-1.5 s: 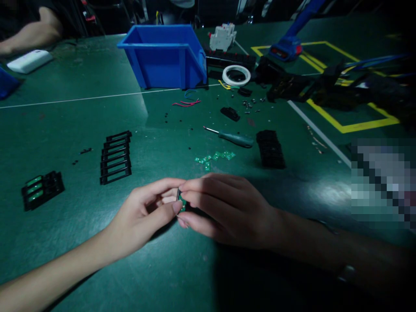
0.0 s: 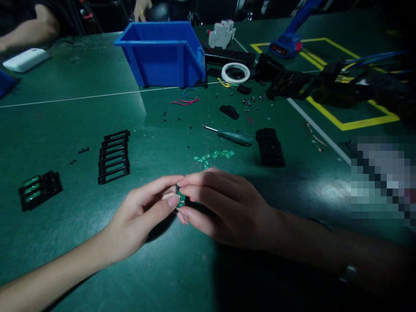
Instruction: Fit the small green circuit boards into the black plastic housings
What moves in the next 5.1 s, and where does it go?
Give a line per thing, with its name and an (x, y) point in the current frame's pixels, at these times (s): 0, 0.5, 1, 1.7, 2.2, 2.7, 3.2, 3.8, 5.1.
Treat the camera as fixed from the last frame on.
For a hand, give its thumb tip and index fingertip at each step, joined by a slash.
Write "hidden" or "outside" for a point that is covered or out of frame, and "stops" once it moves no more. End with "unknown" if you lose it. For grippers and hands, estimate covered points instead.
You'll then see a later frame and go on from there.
small green circuit board: (181, 199) (182, 200) (182, 200) (182, 200) (181, 200) (182, 200) (182, 200) (183, 201) (176, 219)
black plastic housing: (177, 191) (178, 192) (178, 196) (178, 196) (178, 197) (178, 192) (179, 193) (179, 193) (168, 227)
left hand: (181, 198)/(191, 177) (180, 196)/(191, 176) (178, 192)/(192, 176) (178, 193)/(192, 176) (179, 193)/(192, 178) (185, 198)/(196, 179) (185, 199)/(195, 179) (185, 201)/(196, 180) (176, 219)/(200, 177)
right hand: (185, 210)/(181, 204) (186, 209)/(184, 204) (185, 209)/(186, 204) (185, 210)/(186, 202) (184, 210)/(184, 202) (183, 212)/(181, 202) (183, 212)/(181, 202) (183, 212)/(182, 204) (187, 225)/(176, 218)

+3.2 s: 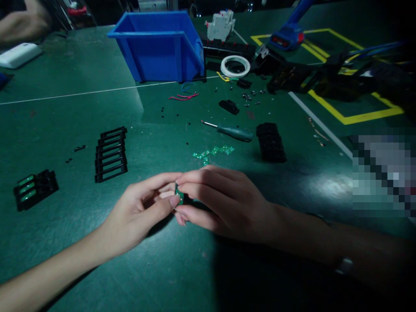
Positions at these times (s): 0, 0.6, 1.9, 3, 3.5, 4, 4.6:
small green circuit board: (181, 198) (181, 198) (174, 216) (179, 201) (182, 205) (182, 202) (180, 198)
black plastic housing: (177, 190) (177, 191) (166, 225) (179, 195) stops
left hand: (184, 196)/(194, 176) (183, 198)/(195, 177) (175, 217)/(199, 174) (173, 197)/(185, 182) (175, 202)/(187, 182) (174, 199)/(186, 182) (175, 192)/(188, 184)
right hand: (181, 210)/(180, 200) (181, 210)/(180, 202) (186, 223)/(174, 216) (191, 198)/(178, 193) (187, 203)/(182, 200) (186, 201)/(183, 201) (184, 193)/(183, 207)

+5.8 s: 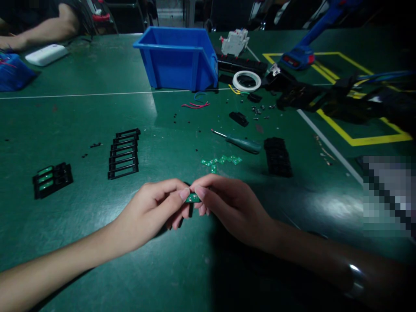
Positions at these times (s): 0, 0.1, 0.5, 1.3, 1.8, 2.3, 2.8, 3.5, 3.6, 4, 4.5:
small green circuit board: (192, 198) (193, 199) (193, 199) (192, 198) (193, 197) (193, 197) (193, 194) (190, 187) (188, 190) stops
black plastic housing: (192, 192) (192, 193) (192, 193) (192, 192) (192, 191) (192, 192) (192, 199) (187, 182) (188, 182) stops
left hand: (192, 191)/(196, 208) (191, 191)/(196, 208) (191, 192)/(194, 209) (191, 191)/(195, 209) (191, 191)/(194, 208) (192, 190)/(194, 207) (189, 186)/(194, 193) (192, 206)/(186, 182) (194, 207)/(189, 181) (189, 203)/(191, 185) (189, 201)/(192, 185)
right hand: (196, 193)/(191, 202) (196, 193)/(191, 201) (196, 192)/(191, 201) (197, 191)/(192, 202) (196, 191)/(190, 201) (196, 190)/(189, 199) (198, 186)/(193, 197) (196, 184)/(191, 186) (192, 191)/(188, 185) (191, 196)/(182, 191) (191, 194)/(180, 179)

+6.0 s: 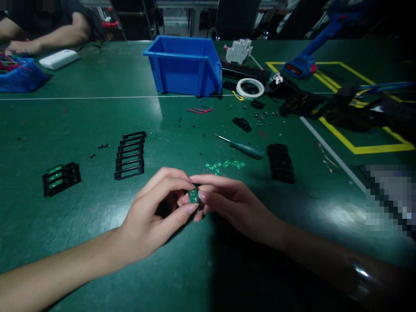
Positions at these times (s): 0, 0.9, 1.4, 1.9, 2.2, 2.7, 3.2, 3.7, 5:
small green circuit board: (193, 197) (193, 198) (195, 204) (194, 203) (194, 202) (195, 204) stops
left hand: (192, 206)/(197, 191) (196, 208)/(199, 193) (195, 213)/(200, 198) (194, 214)/(199, 199) (195, 212)/(200, 199) (194, 213)/(198, 200) (195, 213)/(200, 200) stops

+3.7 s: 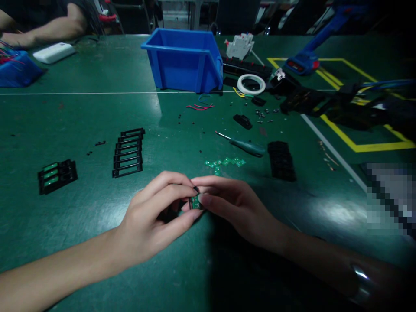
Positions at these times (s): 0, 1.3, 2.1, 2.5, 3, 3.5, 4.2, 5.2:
black plastic housing: (197, 192) (199, 198) (200, 199) (200, 198) (193, 205) stops

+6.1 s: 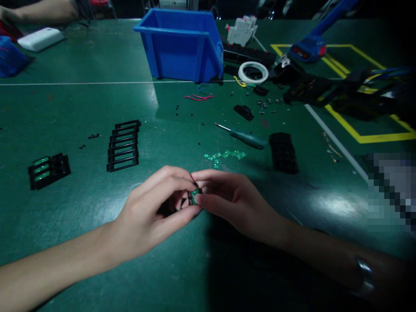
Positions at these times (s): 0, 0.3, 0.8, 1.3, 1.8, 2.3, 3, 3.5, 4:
small green circuit board: (194, 197) (194, 197) (194, 197) (194, 197) (194, 196) (193, 195) (196, 171) (191, 159) (184, 158)
black plastic housing: (190, 198) (190, 199) (191, 200) (190, 200) (190, 199) (188, 192) (193, 179) (189, 163) (188, 156)
left hand: (194, 208)/(201, 193) (194, 207)/(200, 195) (194, 208)/(198, 196) (195, 209)/(199, 197) (194, 207)/(199, 195) (186, 194)/(191, 183) (193, 168)/(199, 172) (185, 155)/(192, 152) (178, 153)/(186, 153)
right hand: (194, 203)/(184, 187) (194, 203)/(185, 187) (192, 204)/(184, 189) (192, 205)/(184, 190) (193, 203)/(182, 188) (193, 207)/(184, 172) (196, 182)/(188, 140) (194, 157)/(188, 130) (180, 166)/(174, 152)

